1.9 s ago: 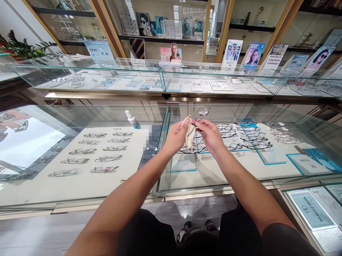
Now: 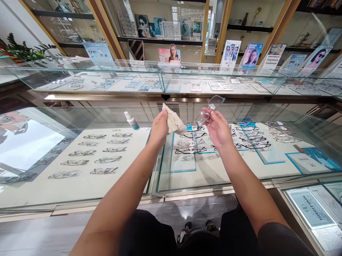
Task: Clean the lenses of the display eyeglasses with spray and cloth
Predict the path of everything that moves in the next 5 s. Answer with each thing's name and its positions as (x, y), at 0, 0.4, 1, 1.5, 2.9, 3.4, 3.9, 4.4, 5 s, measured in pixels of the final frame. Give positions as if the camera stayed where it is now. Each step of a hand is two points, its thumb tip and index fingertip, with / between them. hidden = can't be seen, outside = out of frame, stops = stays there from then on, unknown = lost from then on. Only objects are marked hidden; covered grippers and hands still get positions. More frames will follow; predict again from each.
black thin-framed eyeglasses: (211, 111) (210, 111) (195, 120) (197, 119) (208, 115) (191, 118) (188, 122) (182, 114) (180, 110)
beige cleaning cloth: (174, 121) (164, 121) (188, 128) (192, 131) (168, 126) hidden hidden hidden hidden
left hand: (167, 107)/(172, 115) (157, 109)/(162, 114) (188, 121)/(189, 119) (196, 126)/(197, 124) (169, 117)/(168, 120) (191, 129)/(178, 108) (189, 128)/(177, 112) (175, 116)/(160, 108) (174, 114)/(158, 107)
right hand: (211, 112)/(210, 114) (210, 113)/(209, 115) (195, 122)/(193, 125) (198, 121)/(195, 124) (205, 118)/(203, 120) (201, 121)/(199, 126) (198, 125)/(196, 125) (197, 124)/(205, 111) (194, 117)/(200, 105)

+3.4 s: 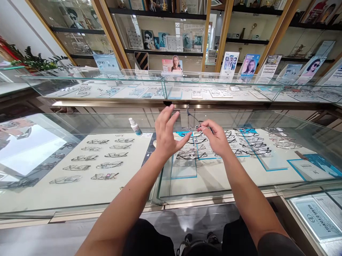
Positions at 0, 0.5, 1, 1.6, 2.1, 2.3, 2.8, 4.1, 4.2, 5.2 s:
black thin-framed eyeglasses: (192, 124) (190, 128) (184, 120) (182, 117) (185, 117) (186, 117) (185, 118) stops
left hand: (192, 134)/(180, 115) (191, 134)/(180, 119) (178, 123)/(164, 115) (177, 120)/(162, 113) (179, 123)/(166, 113) (179, 123)/(167, 114) (180, 123)/(167, 114) (181, 123)/(171, 115) stops
right hand: (202, 127)/(200, 132) (199, 131)/(197, 131) (198, 130)/(206, 118) (195, 123)/(201, 112) (197, 124)/(203, 115) (199, 122)/(204, 113) (198, 123)/(203, 114) (199, 122)/(207, 113) (199, 122)/(206, 113) (199, 124)/(205, 115)

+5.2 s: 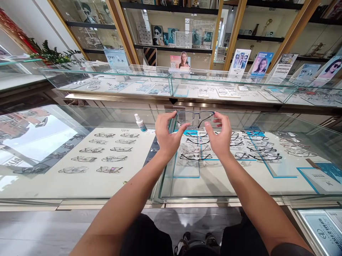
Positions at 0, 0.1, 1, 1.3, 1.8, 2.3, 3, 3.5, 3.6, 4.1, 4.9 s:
black thin-framed eyeglasses: (194, 118) (195, 118) (196, 116) (195, 118) (195, 119) (195, 117) (191, 117) (192, 119) (192, 119) (193, 118) (186, 111)
left hand: (189, 123)/(177, 114) (189, 123)/(177, 114) (188, 123)/(178, 114) (190, 123)/(178, 115) (191, 124)/(178, 115) (189, 122)/(178, 112) (186, 122)/(170, 111) (189, 124)/(173, 112) (189, 124)/(173, 111) (188, 123)/(175, 111) (180, 116)/(178, 111)
right hand: (206, 124)/(213, 115) (207, 124)/(212, 115) (207, 123)/(214, 114) (207, 123)/(213, 115) (207, 124)/(212, 116) (206, 124)/(214, 113) (207, 124)/(209, 114) (212, 118)/(210, 116) (212, 119)/(211, 116) (213, 118)/(210, 116) (207, 119)/(206, 121)

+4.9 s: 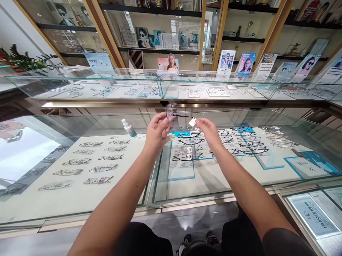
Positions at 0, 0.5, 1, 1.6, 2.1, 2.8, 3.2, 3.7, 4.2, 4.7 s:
black thin-framed eyeglasses: (174, 113) (171, 113) (170, 115) (187, 128) (176, 118) (182, 125) (185, 130) (193, 126) (217, 132) (228, 147)
left hand: (168, 119)/(166, 114) (165, 118)/(166, 115) (166, 120)/(170, 118) (181, 131)/(185, 126) (176, 125)/(163, 111) (184, 131)/(175, 117) (185, 133)/(176, 117) (180, 128)/(173, 117) (174, 127)/(174, 123) (176, 129)/(176, 129)
right hand: (196, 120)/(195, 121) (193, 126)/(194, 130) (190, 131)/(194, 135) (185, 133)/(188, 137) (199, 117)/(196, 119) (190, 127)/(189, 130) (188, 130)/(188, 134) (193, 124)/(193, 127) (220, 131)/(220, 131) (230, 143)/(231, 147)

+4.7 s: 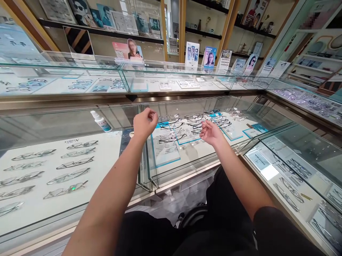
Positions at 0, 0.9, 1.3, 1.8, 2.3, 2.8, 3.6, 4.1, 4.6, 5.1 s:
metal-rimmed eyeglasses with tag: hidden hidden hidden (196, 116) (168, 111) (163, 112) (168, 111) (168, 113) (169, 114) (171, 112)
left hand: (156, 116)/(156, 116) (156, 116)/(156, 117) (155, 117)/(155, 118) (155, 116)/(154, 118) (166, 116)/(167, 120) (167, 116)/(165, 119) (155, 111)/(153, 115) (150, 108)/(146, 114) (149, 108)/(147, 112) (156, 109)/(156, 112)
right hand: (204, 121)/(205, 123) (203, 121)/(204, 123) (200, 121)/(198, 121) (200, 114)/(198, 113) (173, 111)/(171, 110) (170, 112)/(167, 110) (174, 113)/(175, 114) (173, 113)/(175, 115) (173, 112)/(175, 116) (174, 109)/(176, 113)

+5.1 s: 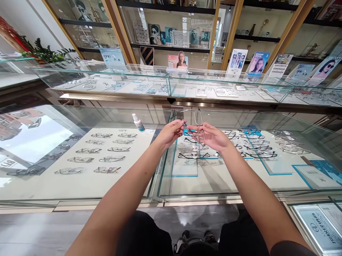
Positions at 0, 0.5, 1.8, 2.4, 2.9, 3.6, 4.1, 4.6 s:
metal-rimmed eyeglasses with tag: (199, 127) (215, 114) (210, 116) (195, 124) (191, 127) (200, 122) stops
small white spray bottle: (138, 122) (138, 122) hidden (173, 127) (179, 131) (186, 136) (164, 118) (150, 121)
right hand: (202, 127)/(204, 130) (216, 116)/(215, 120) (212, 120)/(212, 122) (196, 128)/(195, 131) (192, 131)/(192, 135) (201, 123)/(201, 126) stops

